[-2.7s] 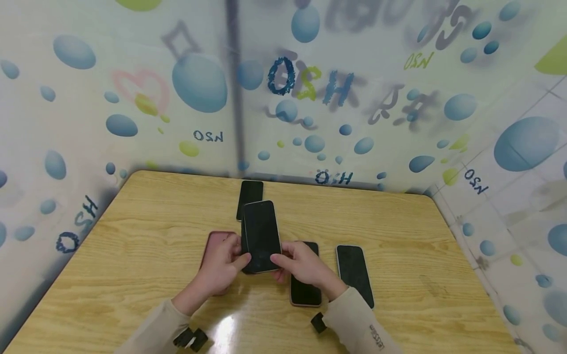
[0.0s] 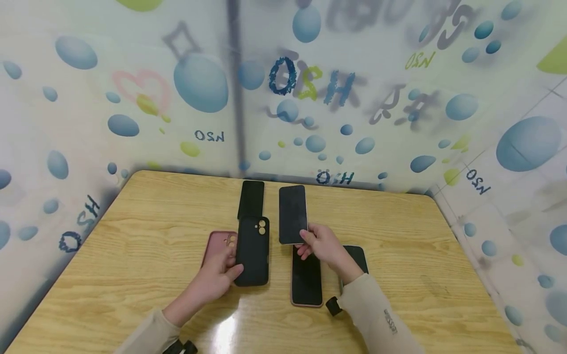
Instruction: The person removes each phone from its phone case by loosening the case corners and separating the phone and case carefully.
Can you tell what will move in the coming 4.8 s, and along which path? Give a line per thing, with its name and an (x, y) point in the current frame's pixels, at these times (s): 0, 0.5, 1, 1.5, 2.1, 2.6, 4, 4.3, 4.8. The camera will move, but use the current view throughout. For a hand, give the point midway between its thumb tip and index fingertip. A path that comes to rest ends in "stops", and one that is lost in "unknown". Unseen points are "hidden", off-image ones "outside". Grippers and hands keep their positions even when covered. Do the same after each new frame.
black-screened smartphone: (293, 214) (292, 207) (290, 205) stops
black phone case: (252, 252) (253, 253) (254, 254) (254, 255) (255, 255) (255, 255) (257, 259) (258, 261) (258, 265)
left hand: (240, 261) (240, 264) (240, 266) (240, 268) (240, 268) (241, 269) (244, 271) stops
right hand: (294, 234) (293, 226) (289, 221) (288, 222) (286, 220) (286, 216) (302, 215) stops

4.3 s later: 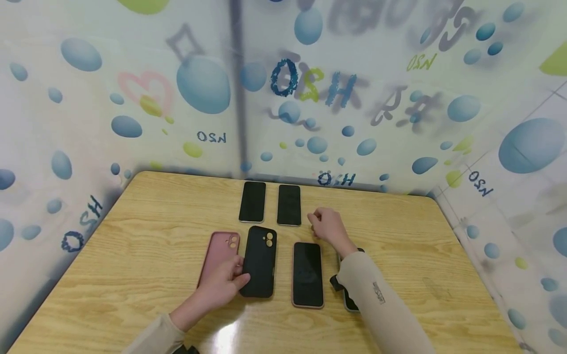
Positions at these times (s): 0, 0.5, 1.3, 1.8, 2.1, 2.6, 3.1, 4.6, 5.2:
black-screened smartphone: (307, 274) (307, 274) (307, 274) (307, 274) (307, 274) (307, 274) (307, 274) (302, 264) (294, 254)
pink phone case: (307, 307) (307, 307) (307, 307) (307, 307) (307, 307) (307, 307) (308, 307) (303, 297) (293, 290)
left hand: (246, 273) (247, 274) (243, 278) (243, 272) (249, 269) (260, 266) (265, 269) (270, 267) (283, 264)
right hand: (305, 218) (305, 220) (307, 223) (310, 229) (313, 238) (315, 257) (305, 267) (307, 248) (302, 237)

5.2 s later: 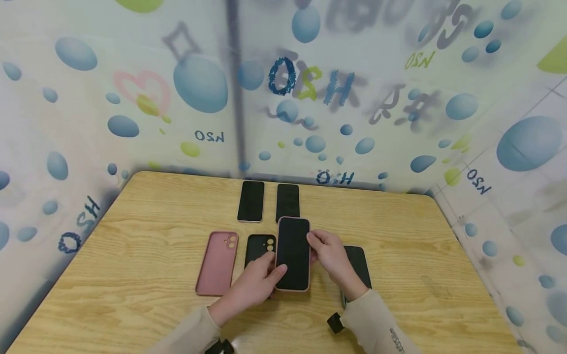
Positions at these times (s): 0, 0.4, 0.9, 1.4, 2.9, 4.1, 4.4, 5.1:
black-screened smartphone: (293, 254) (290, 256) (291, 264) (292, 265) (292, 262) (287, 251) (285, 246) (282, 241)
pink phone case: (291, 290) (289, 292) (286, 302) (287, 303) (289, 300) (285, 287) (283, 282) (281, 276)
left hand: (281, 264) (279, 266) (278, 276) (279, 278) (279, 275) (275, 261) (273, 258) (270, 253)
right hand: (301, 236) (298, 238) (303, 240) (301, 240) (304, 236) (295, 244) (292, 250) (287, 264)

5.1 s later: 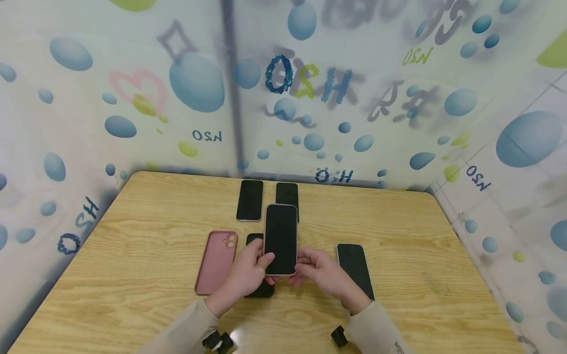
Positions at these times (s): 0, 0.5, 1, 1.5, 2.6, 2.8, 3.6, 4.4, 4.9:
black-screened smartphone: (281, 240) (281, 240) (282, 240) (283, 239) (282, 242) (285, 242) (286, 240) (296, 236) (306, 231)
pink phone case: (280, 275) (280, 275) (266, 241) (267, 240) (266, 241) (269, 240) (269, 239) (275, 241) (283, 247)
right hand: (285, 263) (286, 265) (287, 266) (288, 264) (287, 276) (280, 273) (295, 272) (307, 262) (316, 255)

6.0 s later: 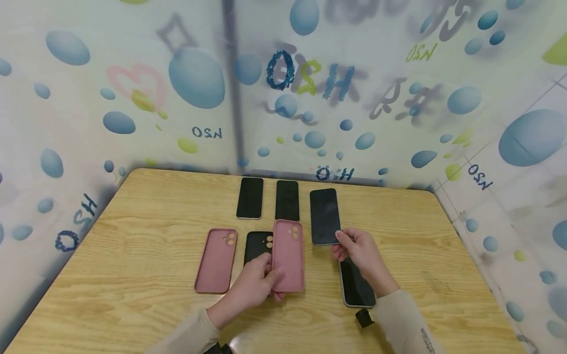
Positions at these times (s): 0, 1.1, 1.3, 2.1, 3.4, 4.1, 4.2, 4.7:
black-screened smartphone: (325, 216) (325, 210) (324, 209) (322, 203) stops
pink phone case: (288, 256) (294, 260) (295, 260) (296, 259) (298, 263) (303, 266) stops
left hand: (278, 270) (283, 274) (284, 274) (285, 274) (287, 276) (294, 279) stops
right hand: (330, 236) (328, 225) (328, 223) (325, 217) (332, 217) (331, 226) stops

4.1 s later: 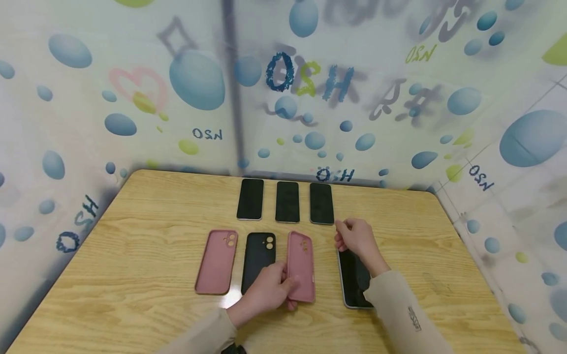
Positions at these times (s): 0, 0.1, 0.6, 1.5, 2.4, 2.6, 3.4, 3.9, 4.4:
smartphone in pale blue case: (353, 277) (353, 277) (353, 277) (353, 277) (356, 276) (355, 275) (352, 267) (336, 255) (322, 253)
left hand: (294, 280) (295, 279) (291, 279) (290, 277) (299, 280) (299, 279) (298, 276) (303, 272) (311, 269)
right hand: (331, 227) (331, 228) (334, 230) (355, 246) (354, 263) (354, 263) (357, 253) (343, 239) (329, 236)

